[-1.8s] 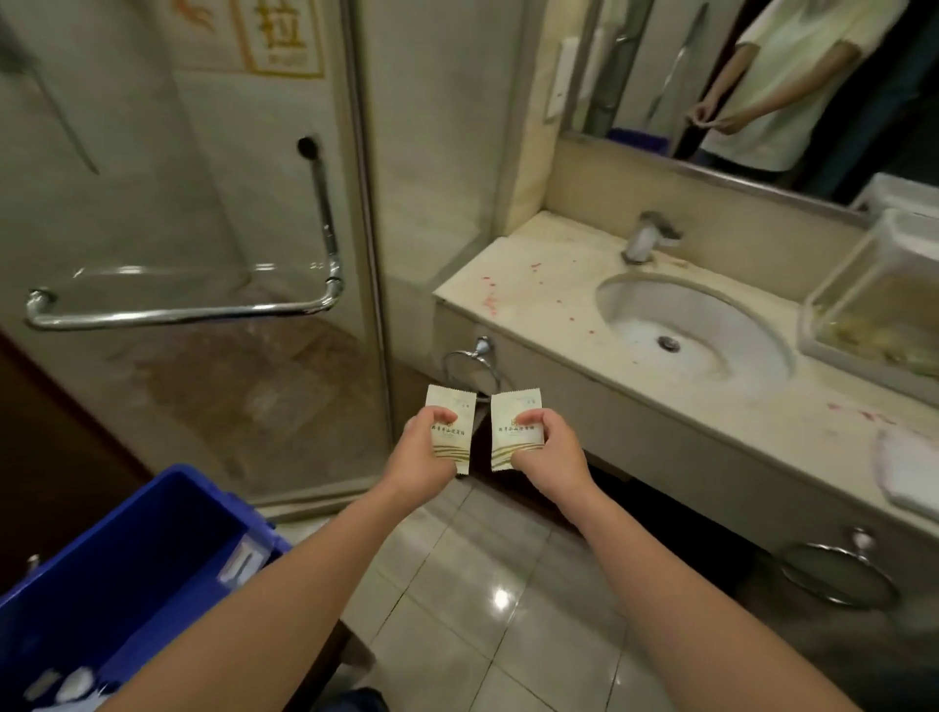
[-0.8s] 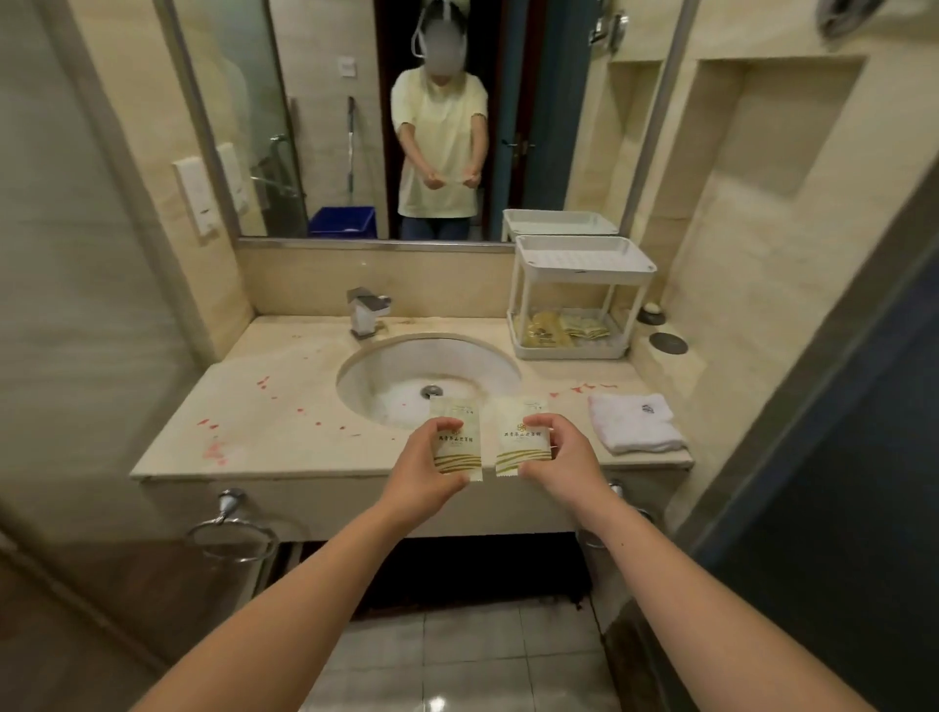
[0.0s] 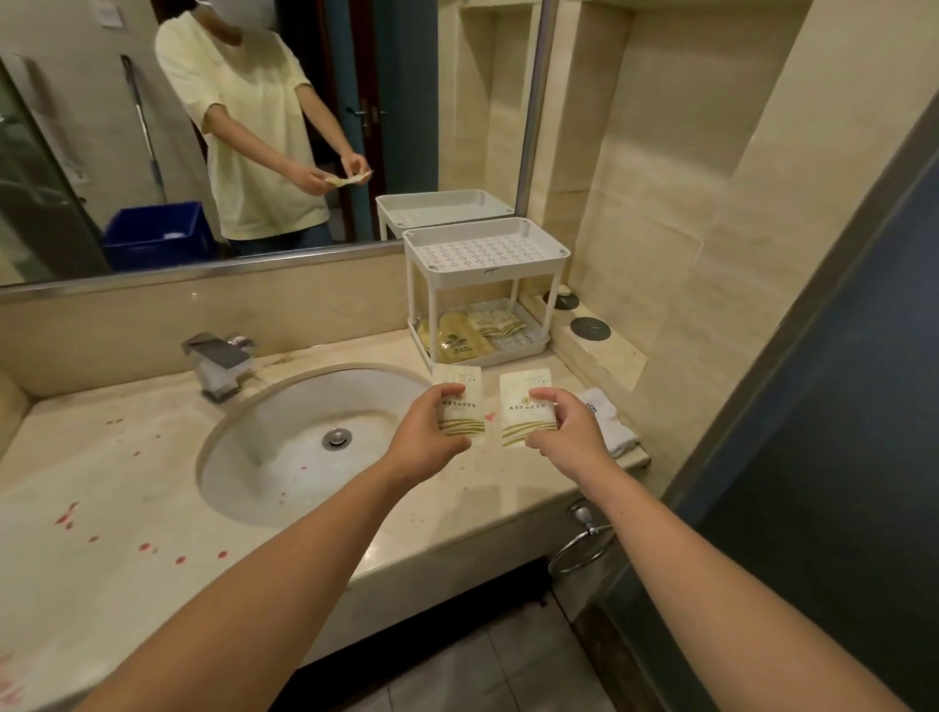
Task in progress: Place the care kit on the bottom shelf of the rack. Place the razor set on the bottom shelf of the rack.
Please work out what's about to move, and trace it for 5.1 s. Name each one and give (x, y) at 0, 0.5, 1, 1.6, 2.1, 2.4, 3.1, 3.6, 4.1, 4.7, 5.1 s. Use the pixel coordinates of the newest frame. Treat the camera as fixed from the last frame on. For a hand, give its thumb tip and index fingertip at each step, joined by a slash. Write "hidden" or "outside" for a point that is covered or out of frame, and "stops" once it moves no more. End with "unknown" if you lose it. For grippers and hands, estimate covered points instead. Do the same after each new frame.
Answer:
cream sachet with gold stripes: (459, 399) (485, 356) (498, 326) (484, 319) (486, 321) (488, 320) (488, 315) (488, 315) (488, 315) (488, 315) hidden
cream sachet with gold stripes: (525, 404) (528, 355) (523, 320) (503, 314) (502, 316) (502, 314) (510, 309) (510, 309) (510, 309) (510, 309) hidden
left hand: (468, 441)/(462, 390) (491, 391)/(484, 354) (501, 341)/(492, 316) (489, 331)/(479, 311) (492, 331)/(479, 312) (494, 329)/(483, 310) (497, 334)/(481, 315) (497, 350)/(481, 326) (446, 375)/(423, 353) (364, 460)/(322, 443) (301, 660)/(228, 656)
right hand: (529, 442)/(528, 393) (534, 380)/(531, 347) (530, 335)/(521, 312) (506, 318)/(500, 304) (505, 314)/(503, 308) (504, 320)/(501, 302) (508, 330)/(507, 311) (519, 345)/(507, 325) (463, 368)/(447, 348) (382, 442)/(352, 421) (325, 616)/(265, 597)

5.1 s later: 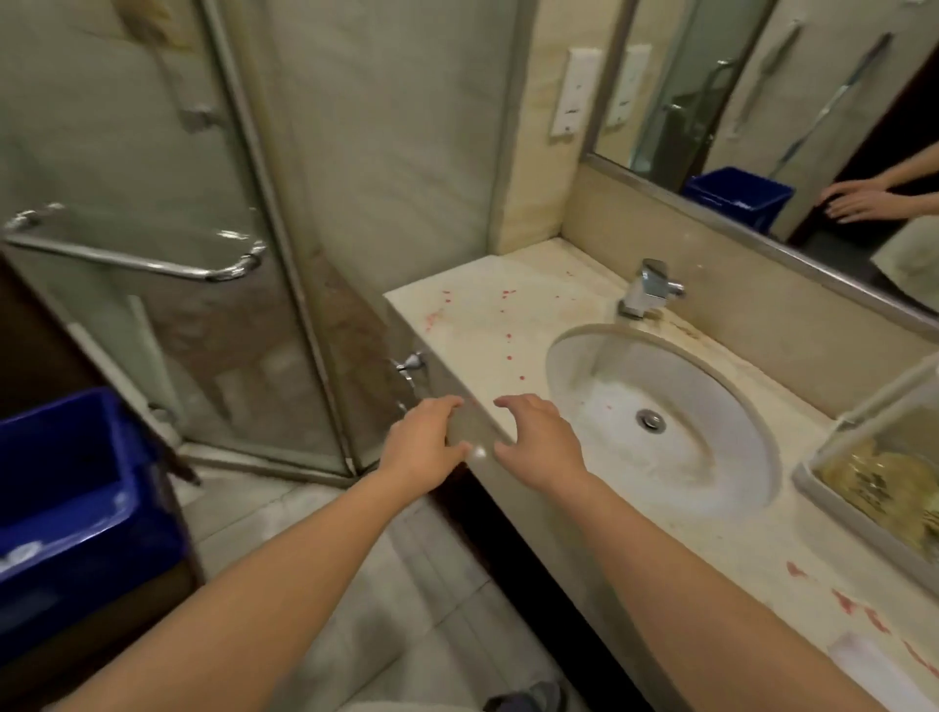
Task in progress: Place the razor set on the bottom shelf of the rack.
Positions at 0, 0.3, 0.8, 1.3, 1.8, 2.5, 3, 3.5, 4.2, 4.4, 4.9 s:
clear care kit pouch with red file: hidden hidden hidden (57, 553) (57, 553) (57, 553) (57, 553) (46, 564) outside outside (2, 417)
clear care kit pouch with red file: hidden hidden hidden (103, 541) (103, 541) (103, 541) (103, 541) (89, 548) (39, 501) (23, 472) (64, 411)
left hand: (470, 440)/(461, 395) (309, 477)/(293, 426) (58, 556)/(17, 517) outside outside (17, 548)/(35, 517) (42, 567)/(63, 530) (45, 561)/(63, 537) (1, 515)/(5, 517) outside (29, 413)/(18, 408)
right hand: (500, 441)/(497, 397) (339, 474)/(333, 422) (84, 536)/(64, 482) outside (7, 469)/outside (47, 521)/(60, 504) (85, 551)/(99, 516) (100, 538)/(95, 529) (42, 490)/(35, 486) (25, 464)/(19, 460) (67, 399)/(64, 402)

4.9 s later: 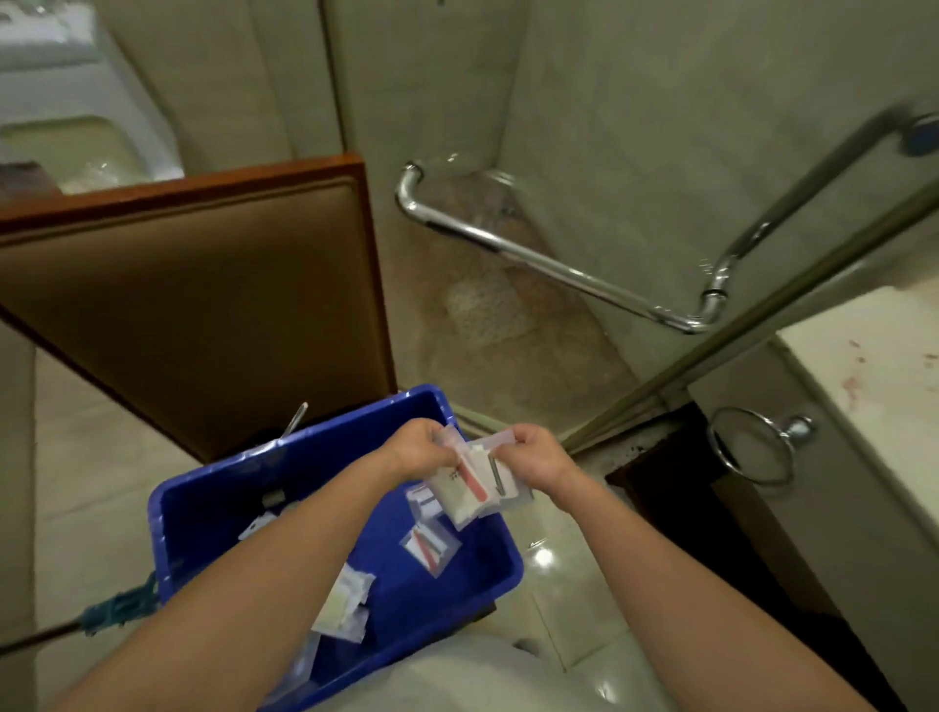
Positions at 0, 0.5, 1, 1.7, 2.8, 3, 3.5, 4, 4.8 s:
clear care kit pouch with red file: (462, 482) (660, 512) outside outside outside outside outside outside outside
clear care kit pouch with red file: (499, 470) (711, 509) outside outside outside outside outside outside outside
left hand: (455, 460)/(451, 456) (666, 492)/(658, 459) outside/(915, 532) outside outside outside outside outside outside
right hand: (500, 453)/(491, 453) (684, 530)/(699, 482) outside outside outside outside outside outside outside

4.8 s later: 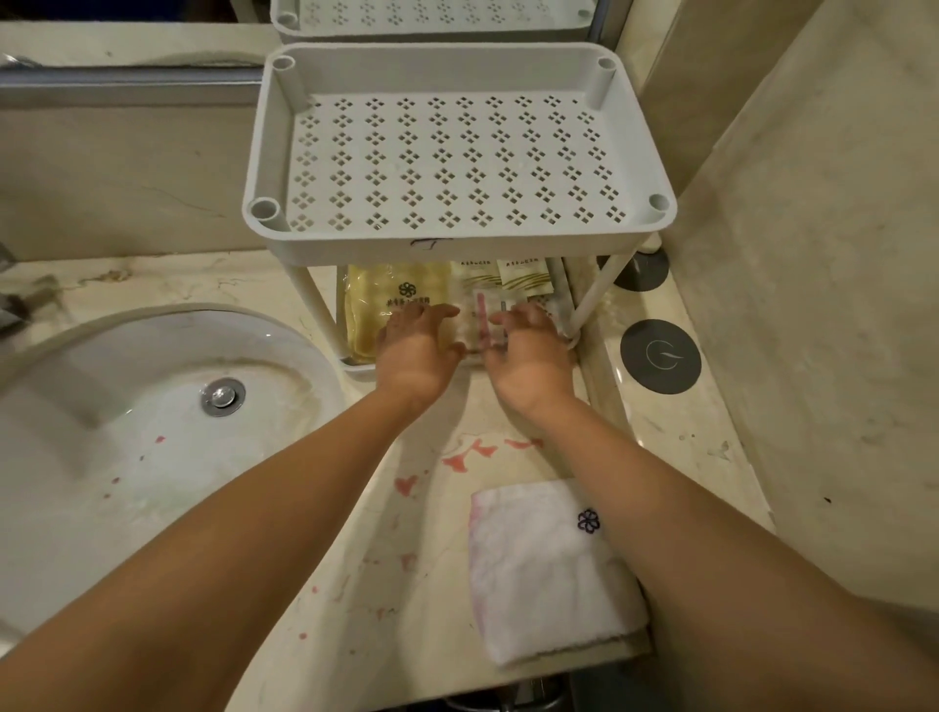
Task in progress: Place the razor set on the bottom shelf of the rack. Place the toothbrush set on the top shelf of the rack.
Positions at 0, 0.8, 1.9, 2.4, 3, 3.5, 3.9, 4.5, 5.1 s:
left hand: (459, 341)/(452, 307) (272, 446)/(262, 410) outside unknown
right hand: (487, 338)/(493, 320) (304, 441)/(287, 404) outside unknown

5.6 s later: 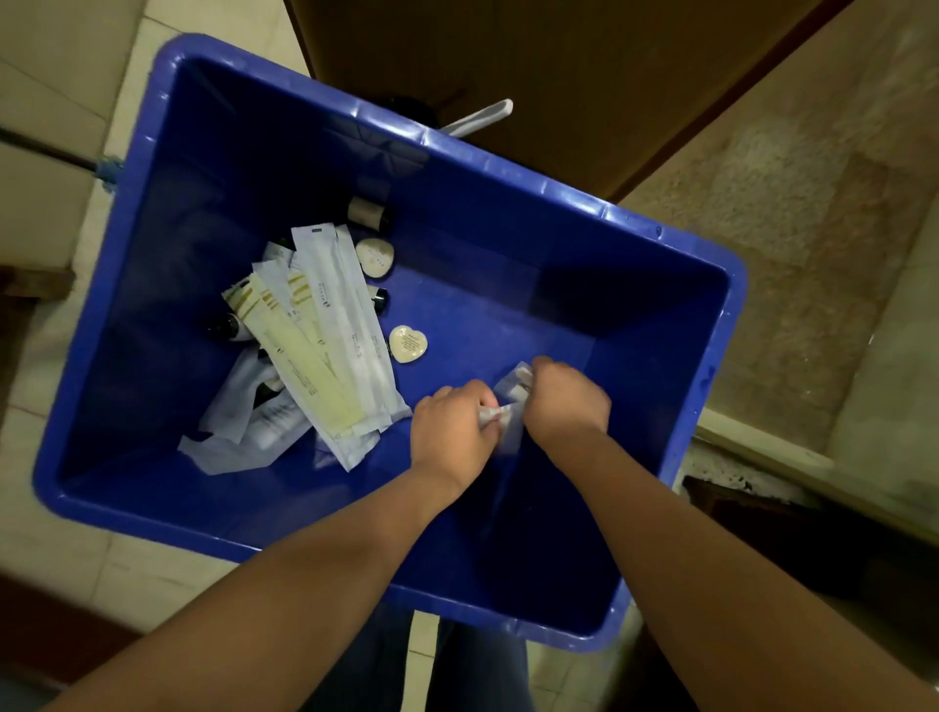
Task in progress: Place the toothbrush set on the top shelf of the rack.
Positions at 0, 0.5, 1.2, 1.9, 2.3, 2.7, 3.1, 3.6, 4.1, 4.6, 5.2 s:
clear care kit pouch with red file: (497, 423) (451, 411) (651, 534) outside outside outside outside outside outside outside outside
clear care kit pouch with red file: (516, 386) (521, 390) (726, 609) outside outside outside outside outside outside outside outside
left hand: (497, 416)/(490, 414) (448, 391)/(439, 375) (675, 481)/(682, 389) outside outside outside outside outside outside outside outside
right hand: (548, 391)/(541, 379) (557, 415)/(549, 373) (737, 657)/(797, 597) outside outside outside outside outside outside outside outside

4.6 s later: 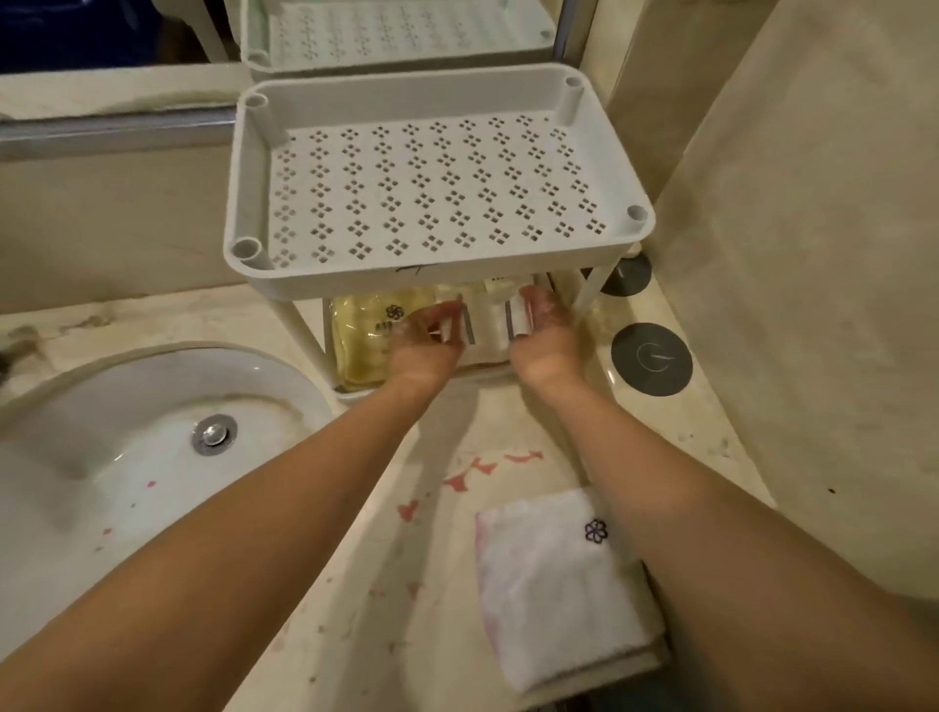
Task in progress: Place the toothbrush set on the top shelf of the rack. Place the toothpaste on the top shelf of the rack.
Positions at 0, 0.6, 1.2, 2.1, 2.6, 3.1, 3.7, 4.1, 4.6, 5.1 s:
clear care kit pouch with red file: (464, 326) (504, 323) (484, 340) (484, 340) hidden hidden hidden hidden hidden hidden
clear care kit pouch with red file: (509, 320) (531, 328) (512, 334) (512, 334) hidden hidden hidden hidden hidden hidden
left hand: (460, 315)/(458, 303) (504, 318)/(489, 298) (469, 368)/(472, 334) (115, 596)/(92, 547) outside unknown
right hand: (520, 338)/(519, 291) (533, 351)/(522, 303) (520, 379)/(513, 344) (162, 555)/(127, 517) outside unknown

